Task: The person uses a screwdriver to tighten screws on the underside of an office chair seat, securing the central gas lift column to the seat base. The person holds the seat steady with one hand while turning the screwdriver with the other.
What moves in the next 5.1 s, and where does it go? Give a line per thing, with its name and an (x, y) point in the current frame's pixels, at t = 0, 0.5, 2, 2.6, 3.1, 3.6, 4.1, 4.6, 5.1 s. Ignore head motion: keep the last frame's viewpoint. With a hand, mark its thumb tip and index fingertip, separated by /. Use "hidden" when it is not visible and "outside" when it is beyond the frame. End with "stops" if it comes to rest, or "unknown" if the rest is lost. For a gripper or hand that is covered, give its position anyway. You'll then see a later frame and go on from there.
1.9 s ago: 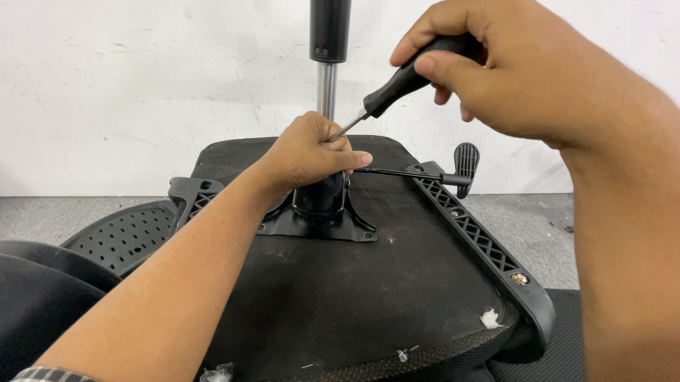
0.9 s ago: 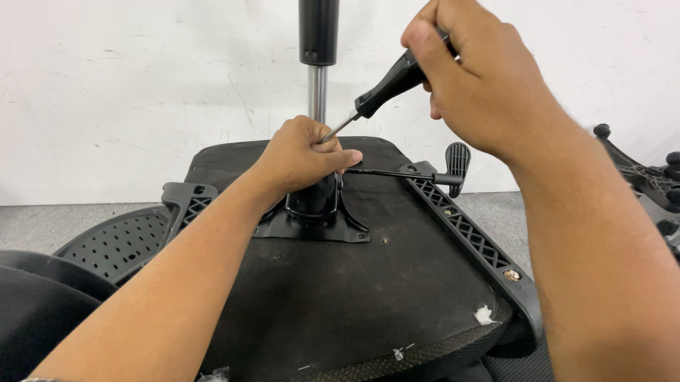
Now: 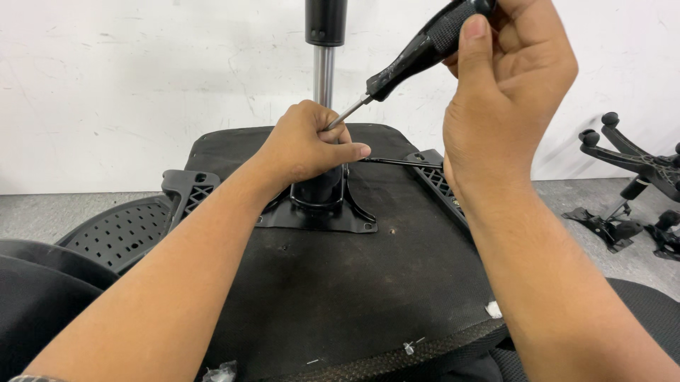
black-handled screwdriver: (409, 64) (408, 65) (417, 90) (406, 89) (405, 87) (400, 85) (400, 92) (398, 92) (397, 84)
left hand: (363, 156)/(319, 149) (362, 157)/(322, 154) (362, 153)/(323, 160) (359, 151)/(324, 162) (360, 149)/(323, 162) (359, 150)/(327, 163) (362, 150)/(317, 158) (371, 168)/(316, 155) (365, 157)/(317, 158)
right hand: (467, 15)/(463, 3) (470, 4)/outside (461, 38)/(438, 56) (431, 70)/(430, 63) (415, 89)/(404, 81) (404, 60)/(404, 54) (418, 61)/(424, 66) (425, 26)/(420, 71) (413, 82)/(402, 80)

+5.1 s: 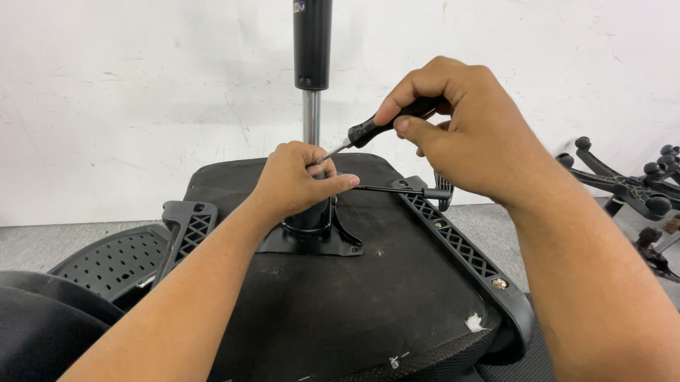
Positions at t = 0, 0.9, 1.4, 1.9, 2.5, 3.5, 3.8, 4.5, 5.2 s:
right hand: (392, 122)/(382, 121) (397, 109)/(405, 118) (385, 100)/(391, 118) (401, 122)/(398, 106) (401, 120)/(391, 117) (409, 103)/(402, 104) (398, 109)/(401, 108) (403, 106)/(395, 121) (398, 107)/(392, 109)

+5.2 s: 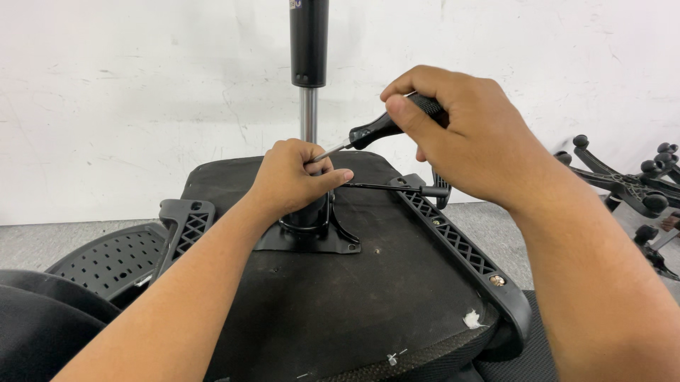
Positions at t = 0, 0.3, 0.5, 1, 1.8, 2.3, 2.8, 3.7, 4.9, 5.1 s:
left hand: (349, 177)/(305, 185) (350, 177)/(307, 185) (348, 178)/(309, 185) (349, 178)/(306, 185) (349, 178)/(308, 185) (348, 178)/(309, 187) (346, 178)/(301, 185) (346, 178)/(303, 187) (351, 194)/(308, 187) (353, 195)/(308, 185)
right hand: (395, 105)/(389, 108) (403, 103)/(395, 112) (400, 121)/(385, 119) (406, 112)/(400, 108) (401, 127)/(382, 115) (408, 98)/(440, 75) (428, 116)/(449, 65) (402, 108)/(404, 120) (406, 120)/(399, 114) (408, 124)/(393, 125)

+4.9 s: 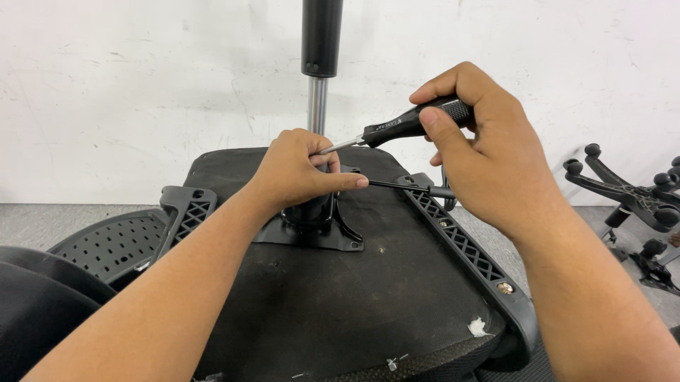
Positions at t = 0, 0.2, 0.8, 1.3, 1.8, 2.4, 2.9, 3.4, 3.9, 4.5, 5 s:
left hand: (360, 189)/(316, 179) (362, 190)/(316, 177) (358, 175)/(318, 182) (353, 173)/(310, 180) stops
right hand: (425, 113)/(418, 106) (427, 118)/(411, 118) (428, 95)/(426, 113) (428, 86)/(416, 100) (433, 115)/(405, 112) (432, 125)/(404, 116) (426, 99)/(411, 104) (422, 118)/(409, 105) (430, 113)/(418, 100) (424, 121)/(410, 116) (430, 91)/(429, 101)

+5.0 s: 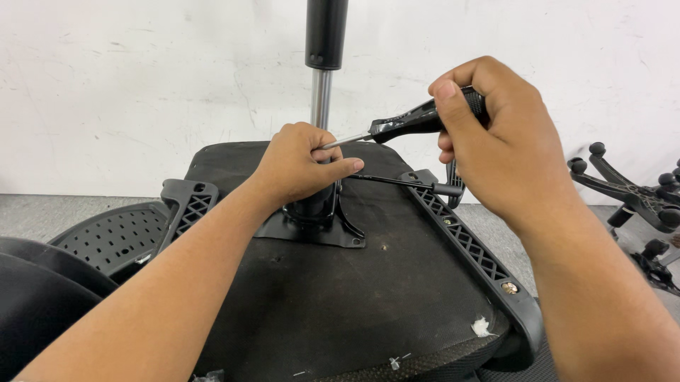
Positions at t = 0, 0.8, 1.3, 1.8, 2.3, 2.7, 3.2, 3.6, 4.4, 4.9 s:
black-handled screwdriver: (404, 123) (401, 114) (394, 107) (393, 110) (394, 115) (399, 113) (400, 111) (397, 112) (395, 105) (392, 107)
left hand: (356, 168)/(310, 172) (358, 167)/(318, 176) (358, 167)/(318, 177) (360, 166)/(311, 171) (365, 180)/(315, 171) (363, 173)/(328, 176) (360, 169)/(325, 175) (359, 168)/(319, 172) (360, 177)/(312, 167) (359, 175)/(310, 168)
right hand: (437, 86)/(435, 97) (423, 91)/(469, 53) (439, 91)/(446, 49) (419, 100)/(406, 92) (414, 81)/(422, 94) (416, 103)/(405, 103) (422, 93)/(408, 86) (424, 93)/(423, 88) (413, 84)/(413, 79) (414, 58)/(419, 77)

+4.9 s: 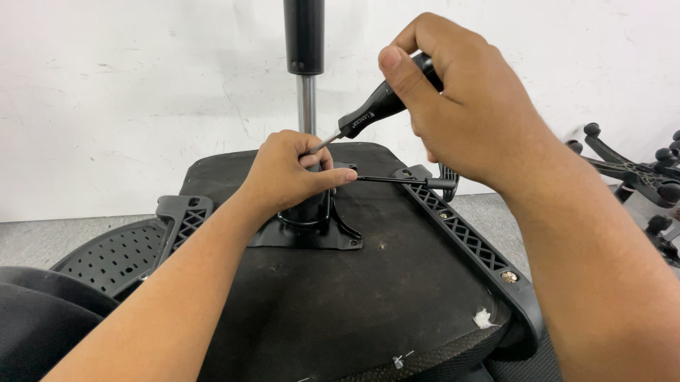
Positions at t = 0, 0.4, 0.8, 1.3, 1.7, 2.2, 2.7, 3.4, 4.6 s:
black-handled screwdriver: (372, 109) (362, 95) (361, 101) (361, 105) (363, 107) (363, 110) (363, 117) (365, 109) (376, 105)
right hand: (388, 60)/(396, 77) (385, 72)/(394, 24) (398, 67)/(413, 38) (411, 68)/(406, 48) (406, 64)/(396, 53) (387, 84)/(389, 63) (385, 44)/(371, 89) (381, 87)/(383, 89) (403, 69)/(433, 38)

